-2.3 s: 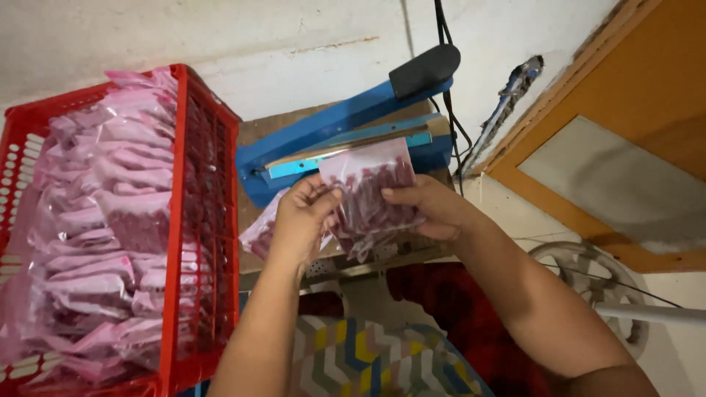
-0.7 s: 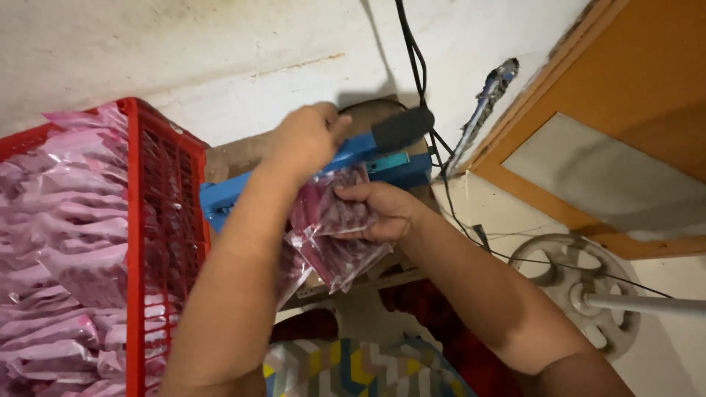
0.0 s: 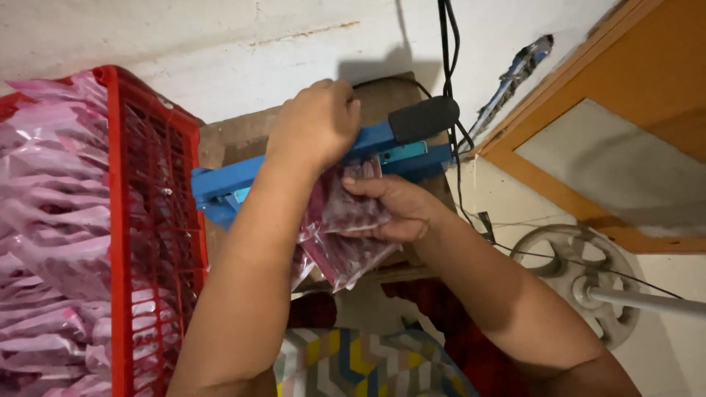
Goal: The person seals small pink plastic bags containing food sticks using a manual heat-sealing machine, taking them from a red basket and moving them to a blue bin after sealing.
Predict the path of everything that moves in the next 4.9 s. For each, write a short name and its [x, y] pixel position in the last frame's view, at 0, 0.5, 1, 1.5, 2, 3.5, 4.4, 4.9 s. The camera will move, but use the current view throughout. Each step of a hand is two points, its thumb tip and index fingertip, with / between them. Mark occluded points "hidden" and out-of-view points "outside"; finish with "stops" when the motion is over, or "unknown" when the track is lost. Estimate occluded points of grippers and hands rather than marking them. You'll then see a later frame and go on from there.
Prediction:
blue heat sealer lever with black grip: [331, 151] [330, 136] [314, 173] [314, 173] [314, 173] [314, 173] [328, 152] [331, 151]
pink bag of food sticks: [344, 198] [337, 186] [315, 230] [258, 258] [237, 252] stops
pink bag of food sticks: [69, 262] [69, 262] [69, 262] [88, 269] outside [358, 241] [347, 199] [354, 197]
left hand: [356, 104]/[349, 107] [309, 58]/[305, 69] outside [108, 299]/[62, 270] outside [303, 203]/[312, 206] [376, 93]/[351, 113] [378, 102]/[358, 112]
right hand: [341, 182]/[330, 185] [345, 193]/[337, 188] [310, 249]/[307, 245] [272, 255]/[250, 229] [215, 327]/[206, 275] [357, 262]/[362, 253] [348, 188]/[333, 188] [348, 185]/[336, 183]

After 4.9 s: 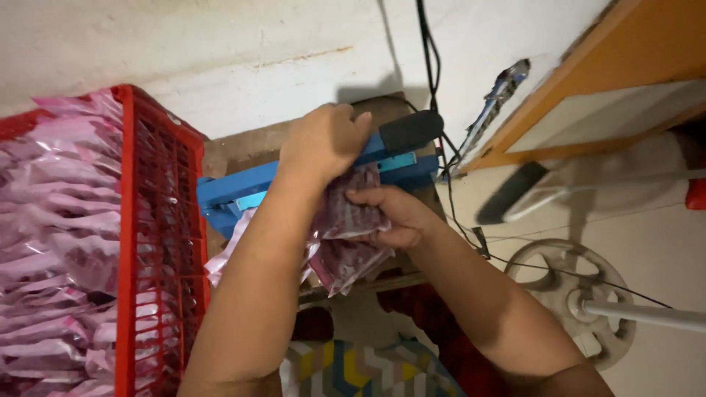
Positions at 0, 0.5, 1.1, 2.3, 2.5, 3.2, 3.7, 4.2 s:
blue heat sealer lever with black grip: [325, 161] [333, 153] [326, 162] [310, 167] stops
pink bag of food sticks: [347, 204] [347, 200] [346, 204] [243, 275] [235, 273] [232, 260] stops
pink bag of food sticks: [84, 260] [84, 260] [84, 260] [84, 260] [101, 269] outside [266, 324] [372, 290]
left hand: [369, 116]/[351, 126] [358, 114]/[350, 101] [358, 115]/[350, 109] [42, 327]/[24, 302] [96, 298]/[61, 267] outside [242, 322]/[234, 309] [332, 274]/[337, 271]
right hand: [342, 193]/[331, 193] [340, 190]/[330, 193] [341, 194]/[332, 197] [249, 279]/[244, 229] [250, 270]/[229, 235] [139, 372]/[146, 259] [276, 322]/[274, 307] [358, 331]/[345, 301]

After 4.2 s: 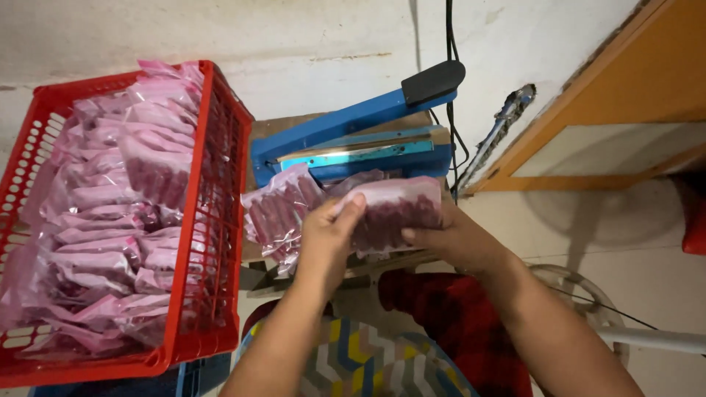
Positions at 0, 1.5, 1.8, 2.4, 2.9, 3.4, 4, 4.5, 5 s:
blue heat sealer lever with black grip: [360, 115] [357, 138] [359, 137] [358, 142] [360, 136] [365, 119] stops
pink bag of food sticks: [395, 214] [372, 173] [372, 173] [373, 174] [371, 172] [367, 166] [340, 200] [345, 195] [369, 206]
left hand: [364, 201]/[365, 207] [393, 101]/[377, 113] [397, 100]/[380, 109] [393, 100]/[383, 102] [380, 73]/[372, 87] [313, 102]/[312, 113] [330, 217]/[309, 191] [326, 203]/[302, 175] [200, 182]/[177, 158]
right hand: [385, 230]/[376, 211] [372, 157]/[360, 166] [373, 155]/[362, 167] [373, 156]/[363, 168] [373, 164]/[364, 171] [373, 163]/[363, 170] [337, 209]/[331, 193] [353, 196]/[359, 179] [387, 203]/[398, 165]

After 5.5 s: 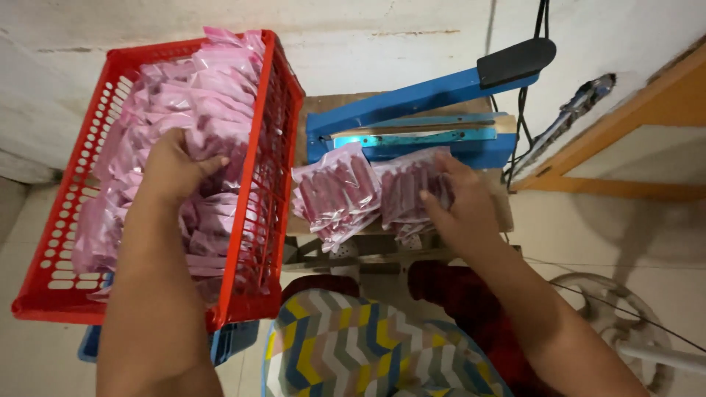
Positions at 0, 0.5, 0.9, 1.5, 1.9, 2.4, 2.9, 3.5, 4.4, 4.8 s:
blue heat sealer lever with black grip: [430, 94] [430, 94] [430, 94] [430, 94] [430, 94] [433, 86] [416, 114] [420, 112] [413, 117] [415, 115]
pink bag of food sticks: [413, 185] [437, 174] stops
pink bag of food sticks: [219, 154] [217, 136] [374, 207] [452, 200] [432, 152] [424, 146] [428, 155] stops
left hand: [229, 164]/[203, 142] [208, 164]/[169, 143] [353, 204]/[340, 193] [419, 174]/[420, 175] [399, 145]/[382, 139] [423, 63]/[410, 63] [453, 80]/[435, 91] [453, 78]/[442, 81] [443, 80]/[441, 80] [449, 76]/[446, 69]
right hand: [422, 197]/[435, 159] [353, 184]/[353, 165] [392, 164]/[386, 171] [456, 218]/[442, 194] [442, 146]/[432, 143] [434, 141]/[421, 148] [445, 136]/[422, 148] [439, 139]/[424, 146] stops

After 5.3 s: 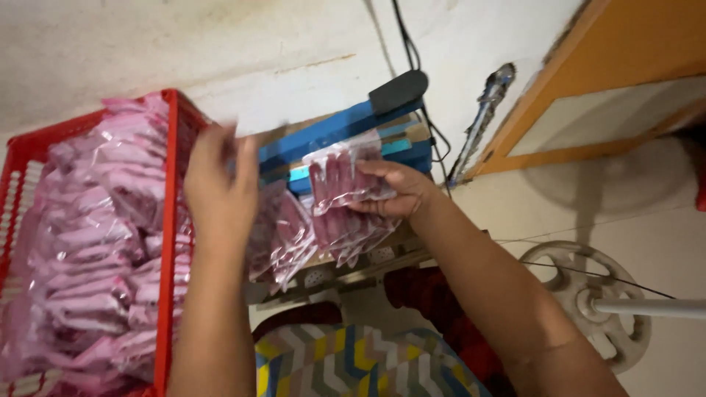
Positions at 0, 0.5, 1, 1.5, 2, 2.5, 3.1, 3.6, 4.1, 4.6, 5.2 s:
pink bag of food sticks: [278, 221] [278, 221] [271, 216] [270, 210] [289, 330] outside hidden hidden hidden hidden hidden
pink bag of food sticks: [347, 173] [339, 176] [365, 194] [348, 213] [395, 312] outside hidden hidden hidden hidden hidden
pink bag of food sticks: [135, 198] [135, 198] [135, 198] [135, 198] [135, 198] [135, 198] [135, 198] [135, 198] [132, 198] [115, 213] [260, 261]
stack of pink bags: [282, 243] [282, 243] [280, 241] [291, 228] [306, 338] outside [157, 379] [157, 379] hidden hidden hidden
stack of pink bags: [354, 240] [354, 240] [363, 228] [376, 220] [421, 308] outside [166, 381] [166, 381] hidden hidden hidden
left hand: [251, 146]/[238, 129] [240, 258]/[231, 260] [254, 223]/[248, 237] [274, 237]/[257, 227] [266, 379]/[256, 336] outside outside outside [129, 212]/[98, 178] [101, 229]/[98, 219] [251, 278]/[224, 254]
right hand: [358, 166]/[348, 169] [345, 182]/[347, 169] [361, 204]/[361, 182] [350, 241]/[329, 201] [411, 338]/[393, 310] outside [256, 389]/[240, 371] outside/[251, 389] [356, 357]/[345, 352] [354, 346]/[340, 338] [284, 248]/[274, 219]

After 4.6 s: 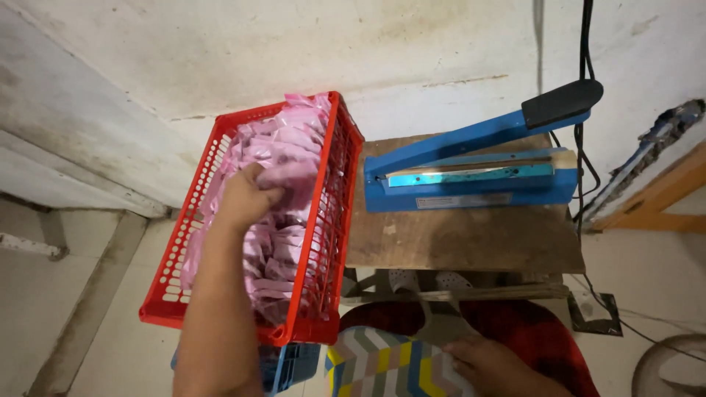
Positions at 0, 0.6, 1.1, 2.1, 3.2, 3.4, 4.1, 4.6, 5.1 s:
blue heat sealer lever with black grip: [483, 133] [483, 133] [483, 133] [483, 133] [464, 173] [454, 191] [456, 165] [452, 188] [456, 169]
pink bag of food sticks: [287, 185] [405, 247] [459, 259] [491, 228] [470, 193] [473, 202] [463, 192] [470, 201] [467, 195]
left hand: [276, 196]/[276, 187] [397, 262]/[379, 235] [442, 248]/[434, 243] [458, 195]/[462, 206] [511, 111]/[491, 115] [512, 125]/[491, 133] [506, 111]/[499, 103] [505, 126]/[497, 127] [504, 103]/[496, 109]
right hand: [454, 365]/[438, 353] [443, 240]/[434, 214] [505, 242]/[496, 230] [501, 241]/[497, 225] [477, 187]/[469, 188] [481, 182]/[470, 186] [475, 182]/[470, 187] stops

